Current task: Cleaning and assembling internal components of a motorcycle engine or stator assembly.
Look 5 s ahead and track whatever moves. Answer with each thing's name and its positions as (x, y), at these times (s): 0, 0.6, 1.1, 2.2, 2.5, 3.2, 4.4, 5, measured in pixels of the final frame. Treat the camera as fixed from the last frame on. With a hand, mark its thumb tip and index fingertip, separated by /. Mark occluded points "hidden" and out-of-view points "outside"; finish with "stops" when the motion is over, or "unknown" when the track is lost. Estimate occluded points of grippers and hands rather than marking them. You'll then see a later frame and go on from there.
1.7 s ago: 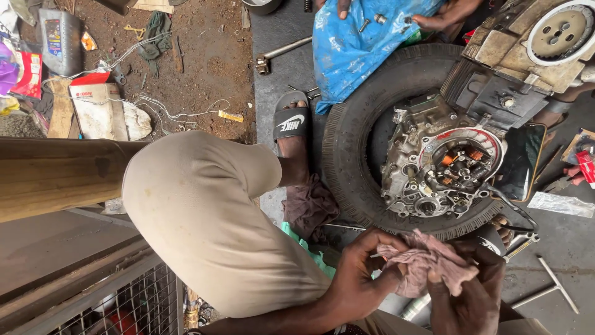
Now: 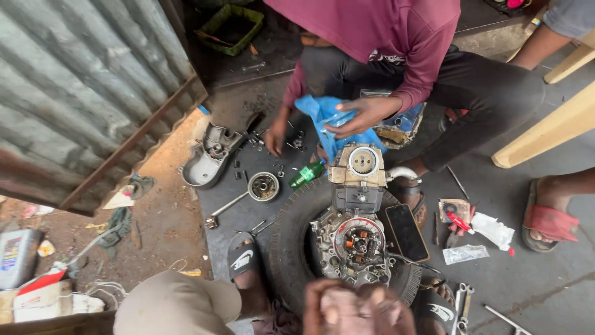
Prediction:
pink cleaning rag: (346, 310) outside (311, 294) (352, 263) (365, 277) (337, 281) (351, 281) (332, 284)
left hand: (333, 308)/(340, 290) outside (324, 294)/(308, 272) (357, 261)/(353, 248) (352, 258)/(347, 253) (339, 264)/(333, 260) outside (381, 333)/(369, 325)
right hand: (384, 299)/(368, 312) (266, 315)/(260, 305) (320, 282)/(315, 280) (364, 275)/(364, 249) (375, 277)/(375, 275) (368, 305)/(359, 287) (353, 291)/(348, 272) (323, 285)/(337, 263)

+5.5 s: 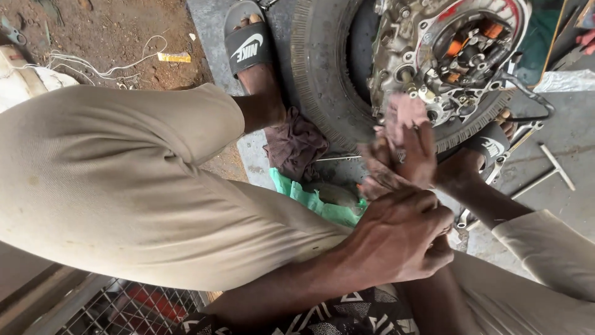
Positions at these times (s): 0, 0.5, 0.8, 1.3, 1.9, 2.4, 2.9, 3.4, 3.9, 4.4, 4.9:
pink cleaning rag: (390, 149) (360, 153) (367, 152) (359, 143) (363, 141) (376, 159) (384, 175) (381, 186) (417, 226) (395, 128) (385, 120)
left hand: (445, 254)/(432, 227) (430, 253)/(434, 216) (432, 255)/(429, 233) (424, 249)/(422, 237) (425, 247)/(423, 236) (432, 264)/(428, 252) (445, 258)/(443, 252) (449, 277)/(447, 275) (436, 234)/(433, 229) (386, 183)/(388, 135) (406, 178)/(407, 150)
right hand: (374, 136)/(392, 117) (373, 133)/(393, 110) (357, 130)/(380, 105) (352, 131)/(372, 110) (359, 121)/(375, 93) (360, 155)/(380, 126) (354, 152)/(396, 111) (345, 195)/(348, 181) (447, 247)/(412, 216) (391, 147)/(392, 132) (367, 152)/(367, 147)

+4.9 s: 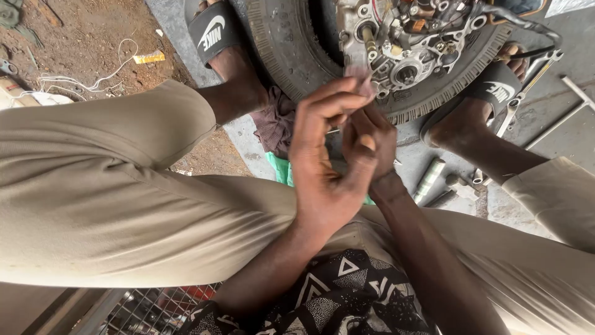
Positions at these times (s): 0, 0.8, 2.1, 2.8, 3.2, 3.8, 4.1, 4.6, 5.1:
pink cleaning rag: (359, 82) (385, 84) (487, 89) (479, 72) (530, 43) (500, 48) (497, 59) (498, 58) (441, 96)
left hand: (370, 139)/(360, 108) (387, 142)/(371, 120) (406, 136)/(401, 111) (411, 138)/(412, 115) (422, 139)/(423, 114) (422, 144)/(418, 118) (423, 151)/(421, 125) (427, 156)/(429, 128) (415, 148)/(407, 121)
right hand: (346, 120)/(346, 115) (372, 105)/(387, 75) (526, 81)/(536, 62) (481, 83)/(477, 83) (505, 68)/(511, 55) (484, 55)/(460, 60) (499, 43)/(471, 35) (486, 54)/(462, 73) (498, 62)/(471, 66)

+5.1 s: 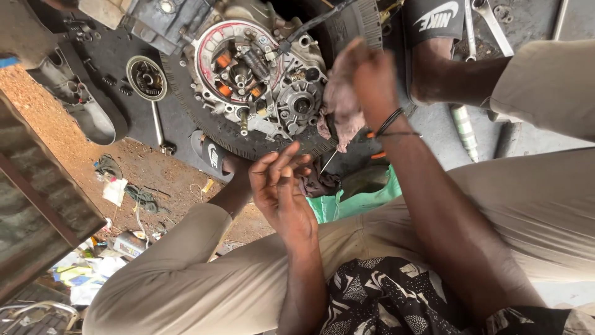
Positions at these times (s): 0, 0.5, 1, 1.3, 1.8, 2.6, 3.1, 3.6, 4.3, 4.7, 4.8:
pink cleaning rag: (342, 98) (342, 76) (331, 92) (320, 108) (323, 154) (223, 100) (236, 102) (235, 123) (229, 99) (262, 194) (282, 195)
left hand: (287, 169)/(273, 155) (282, 170)/(268, 157) (344, 180)/(327, 159) (352, 187)/(332, 158) (378, 201)/(350, 142) (291, 216)/(277, 192) (298, 206)/(282, 188) (300, 204)/(281, 186) (303, 205)/(284, 185) (301, 187)/(277, 166) (306, 182)/(281, 157)
right hand: (356, 49)/(349, 62) (322, 74)/(332, 93) (317, 126)/(326, 116) (319, 144)/(309, 120) (324, 146)/(324, 144) (243, 108)/(221, 88) (248, 97)/(242, 95) (223, 83)/(197, 67) (239, 86)/(218, 89) (281, 217)/(262, 210) (311, 200)/(293, 195)

